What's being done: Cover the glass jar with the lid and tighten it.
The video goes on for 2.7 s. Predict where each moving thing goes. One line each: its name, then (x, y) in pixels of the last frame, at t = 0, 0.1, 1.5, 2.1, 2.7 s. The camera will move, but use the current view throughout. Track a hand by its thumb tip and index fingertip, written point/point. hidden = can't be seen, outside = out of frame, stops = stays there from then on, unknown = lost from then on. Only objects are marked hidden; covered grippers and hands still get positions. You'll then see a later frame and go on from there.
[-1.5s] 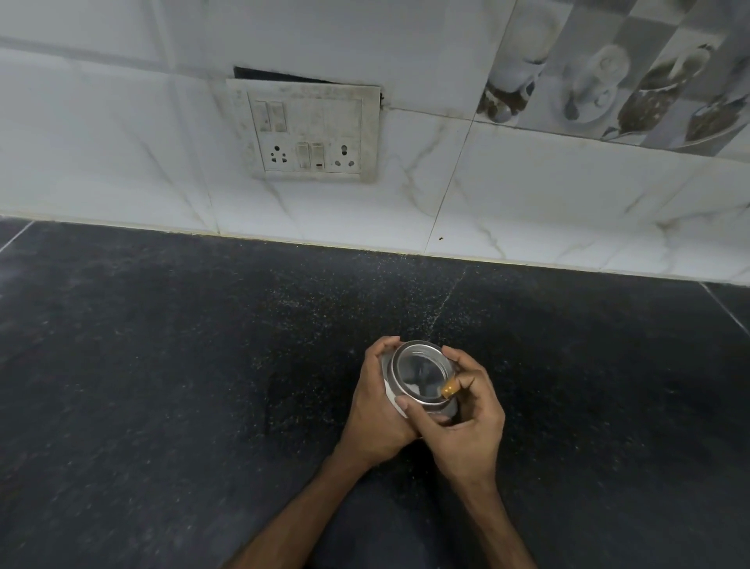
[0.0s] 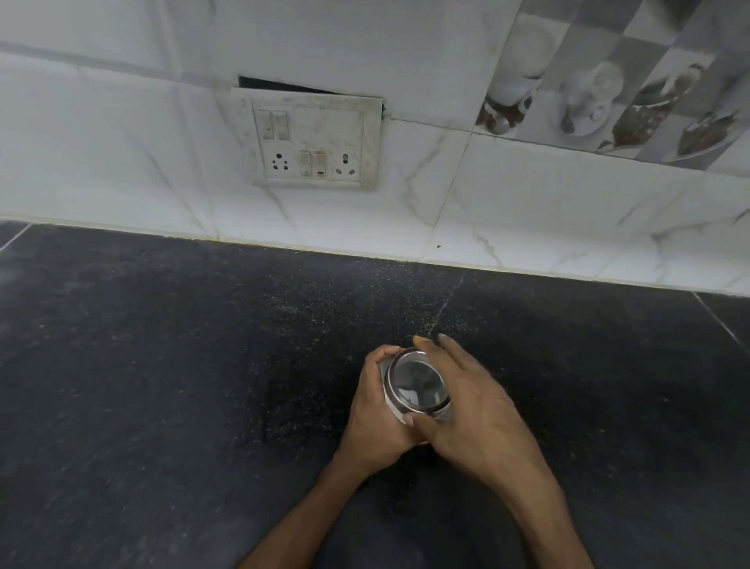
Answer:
glass jar: (411, 397) (409, 398) (403, 407) (391, 378) (389, 312)
round metal-rimmed lid: (418, 380) (417, 383) (409, 377) (400, 348) (393, 279)
left hand: (440, 422)/(397, 348) (441, 426)/(398, 350) (410, 430)/(393, 337) (415, 396)/(387, 321) (409, 323)/(395, 265)
right hand: (408, 414)/(418, 326) (407, 413)/(415, 331) (389, 405)/(381, 352) (379, 350)/(396, 324) (377, 278)/(393, 262)

